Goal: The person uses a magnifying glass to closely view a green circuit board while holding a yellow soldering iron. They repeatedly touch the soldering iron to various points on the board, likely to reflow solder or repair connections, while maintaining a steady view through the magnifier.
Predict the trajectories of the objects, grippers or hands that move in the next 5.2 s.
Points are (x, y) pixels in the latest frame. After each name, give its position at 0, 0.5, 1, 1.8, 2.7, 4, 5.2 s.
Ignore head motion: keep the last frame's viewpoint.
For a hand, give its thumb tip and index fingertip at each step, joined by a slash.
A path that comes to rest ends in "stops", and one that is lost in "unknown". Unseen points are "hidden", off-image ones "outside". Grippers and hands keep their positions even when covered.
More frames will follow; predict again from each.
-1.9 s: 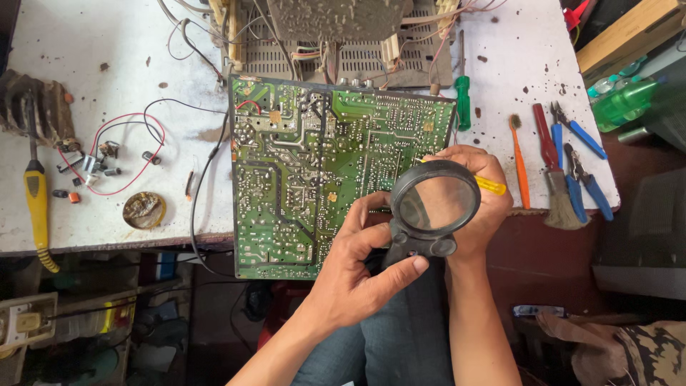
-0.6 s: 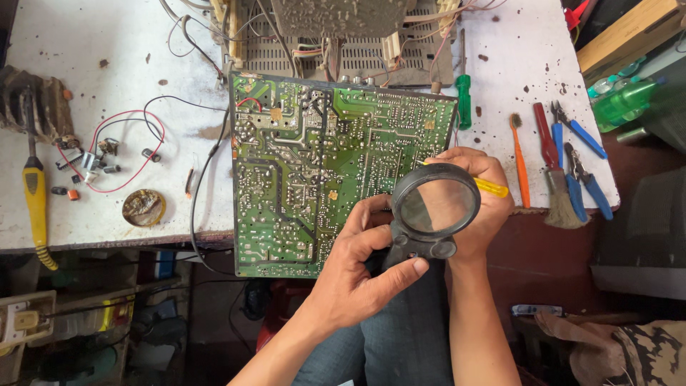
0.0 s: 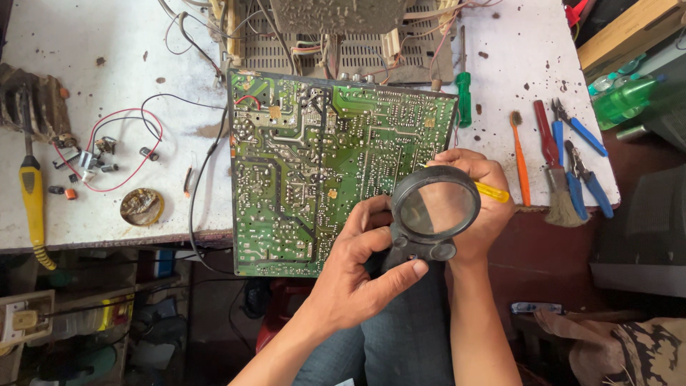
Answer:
black magnifying glass: (430, 217) (427, 227) (424, 232) (425, 233) (424, 233) (202, 265) (362, 247)
small yellow screwdriver: (483, 189) (477, 210) (476, 219) (474, 213) (476, 216) (500, 244) (490, 245)
left hand: (423, 275)/(418, 245) (419, 283)/(416, 254) (419, 286)/(415, 259) (420, 289)/(417, 258) (419, 288)/(414, 261) (239, 282)/(242, 277) (367, 294)/(364, 273)
right hand: (428, 178)/(451, 172) (419, 196)/(443, 191) (433, 210)/(448, 197) (419, 199)/(440, 192) (427, 201)/(446, 196) (473, 231)/(465, 226) (500, 238)/(470, 236)

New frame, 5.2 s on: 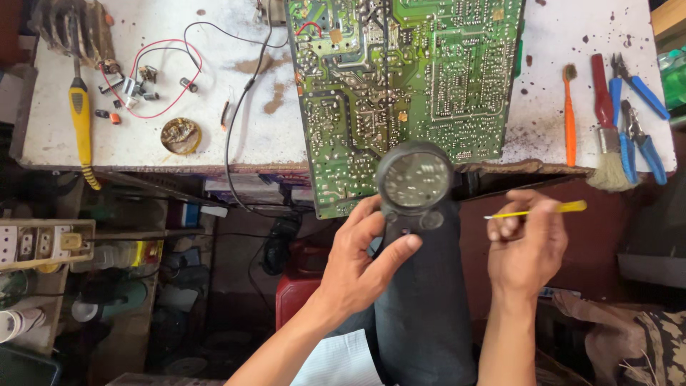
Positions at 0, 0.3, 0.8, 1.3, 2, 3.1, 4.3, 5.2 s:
black magnifying glass: (412, 194) (431, 195) (425, 210) (420, 213) (436, 218) (414, 229) (421, 228) (388, 196)
small yellow screwdriver: (539, 210) (515, 219) (511, 221) (497, 223) (482, 217) (479, 208) (478, 207) (492, 186)
left hand: (415, 242)/(411, 223) (433, 247)/(422, 225) (429, 260)/(426, 234) (425, 262)/(420, 237) (437, 269)/(434, 238) (414, 275)/(413, 250) (420, 277)/(416, 253) (385, 241)/(352, 242)
right hand: (552, 203)/(517, 201) (510, 212)/(501, 202) (507, 213)/(498, 207) (500, 219)/(488, 208) (486, 222)/(482, 211) (480, 217)/(484, 203) (481, 218)/(484, 204) (489, 196)/(486, 182)

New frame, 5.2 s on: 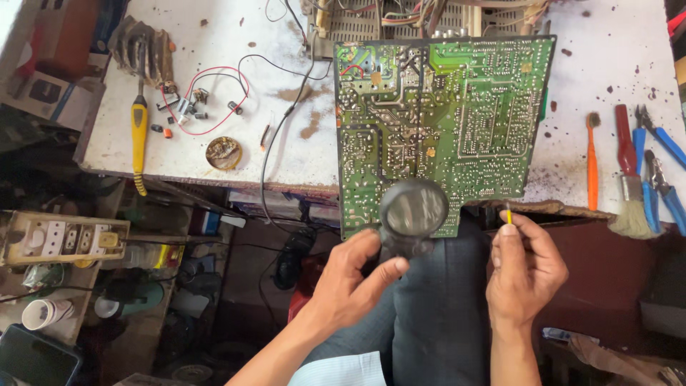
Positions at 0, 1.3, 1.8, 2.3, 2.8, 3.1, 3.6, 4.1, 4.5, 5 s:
black magnifying glass: (411, 221) (400, 193) (407, 193) (410, 185) (405, 183) (409, 178) (416, 166) (422, 167) (426, 168) (391, 176)
small yellow screwdriver: (509, 220) (445, 211) (444, 213) (448, 214) (444, 208) (448, 210) (449, 213) (450, 213) (453, 214) (489, 210)
left hand: (404, 262)/(373, 261) (400, 241)/(390, 229) (405, 240)/(391, 232) (408, 233)/(405, 217) (407, 230)/(403, 215) (408, 227)/(407, 208) (417, 215)/(407, 205) (420, 216)/(407, 209) (422, 218)/(408, 212) (396, 228)/(402, 212)
right hand: (506, 229)/(504, 215) (446, 217)/(451, 203) (445, 216)/(449, 204) (446, 216)/(449, 204) (448, 217)/(452, 204) (448, 217)/(452, 204) (450, 218)/(455, 205) (451, 217)/(454, 205) (452, 218)/(455, 205) (487, 221)/(493, 205)

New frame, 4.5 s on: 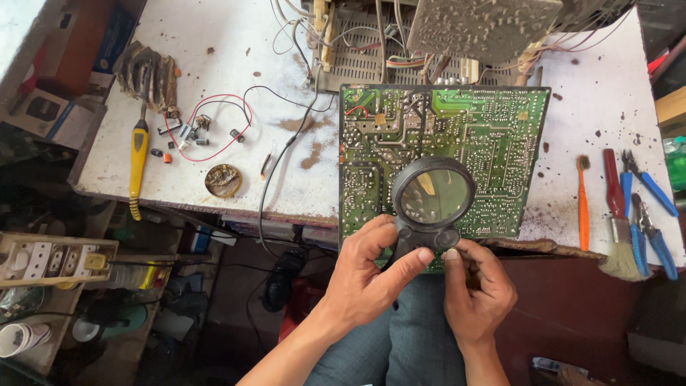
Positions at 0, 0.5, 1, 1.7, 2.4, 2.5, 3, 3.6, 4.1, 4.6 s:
black magnifying glass: (431, 207) (395, 212) (158, 198) (166, 183) (155, 184) (174, 194) (427, 212) (424, 204) stops
small yellow screwdriver: (452, 248) (487, 245) (376, 267) (215, 203) (330, 222) (372, 224) (468, 195) (444, 192) (445, 197) (452, 198)
left hand: (427, 257)/(411, 249) (399, 265)/(405, 248) (233, 216)/(204, 218) (219, 215)/(188, 198) (219, 204)/(191, 204) (234, 217)/(216, 218) (422, 264)/(385, 256) (420, 258)/(405, 239) stops
right hand: (451, 252)/(455, 240) (485, 256)/(491, 240) (391, 279)/(385, 260) (226, 218)/(226, 201) (351, 230)/(340, 225) (393, 237)/(381, 224) (480, 216)/(470, 207) (456, 203)/(446, 199) (446, 202)/(442, 196) (450, 205)/(454, 192)

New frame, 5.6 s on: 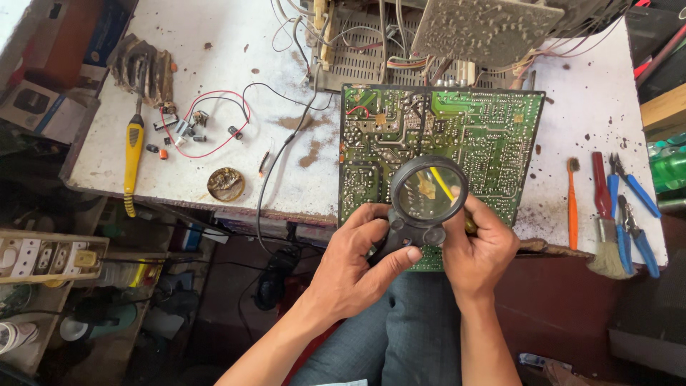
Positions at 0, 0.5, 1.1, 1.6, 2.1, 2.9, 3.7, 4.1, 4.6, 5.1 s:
small yellow screwdriver: (449, 194) (436, 193) (438, 189) (434, 185) (439, 180) (429, 177) (432, 180) (452, 183) (446, 181) (440, 181)
right hand: (450, 201)/(451, 190) (438, 204)/(444, 183) (438, 205)/(448, 183) (435, 201)/(446, 177) (440, 198)/(450, 175) (426, 207)/(434, 187) (434, 196)/(444, 178) (453, 193)/(455, 183) (450, 187)/(436, 193) (446, 196)/(440, 194)

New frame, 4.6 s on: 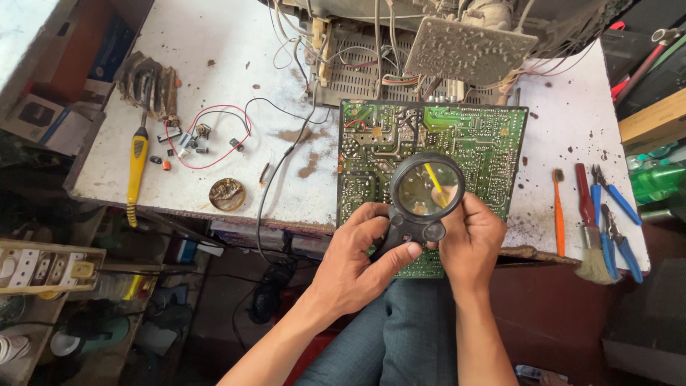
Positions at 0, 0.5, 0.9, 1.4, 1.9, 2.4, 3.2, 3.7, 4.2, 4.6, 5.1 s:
black magnifying glass: (422, 200) (423, 201) (424, 204) (407, 202) (237, 246) (121, 312) (261, 221) (419, 195) (426, 201) stops
small yellow screwdriver: (439, 190) (434, 189) (431, 191) (462, 182) hidden hidden (546, 190) stops
yellow soldering iron: (139, 148) (139, 148) (139, 148) (139, 148) (139, 148) (139, 148) (511, 248) (534, 280) (492, 247) (485, 244) (500, 233)
left hand: (417, 252)/(406, 240) (417, 253)/(399, 243) (419, 254)/(401, 244) (405, 257)/(387, 245) (253, 284)/(250, 278) (151, 337)/(163, 328) (276, 263)/(282, 253) (415, 237)/(379, 236) (422, 246)/(385, 244) (422, 248)/(389, 244) (418, 248)/(380, 247)
right hand: (444, 193)/(430, 199) (440, 202)/(434, 201) (434, 207)/(441, 196) (435, 211)/(439, 197) (319, 194)/(322, 177) (193, 217)/(154, 198) (551, 253)/(515, 223) (549, 291)/(551, 282) (500, 251)/(501, 239) (493, 247)/(495, 233) (513, 232)/(508, 222)

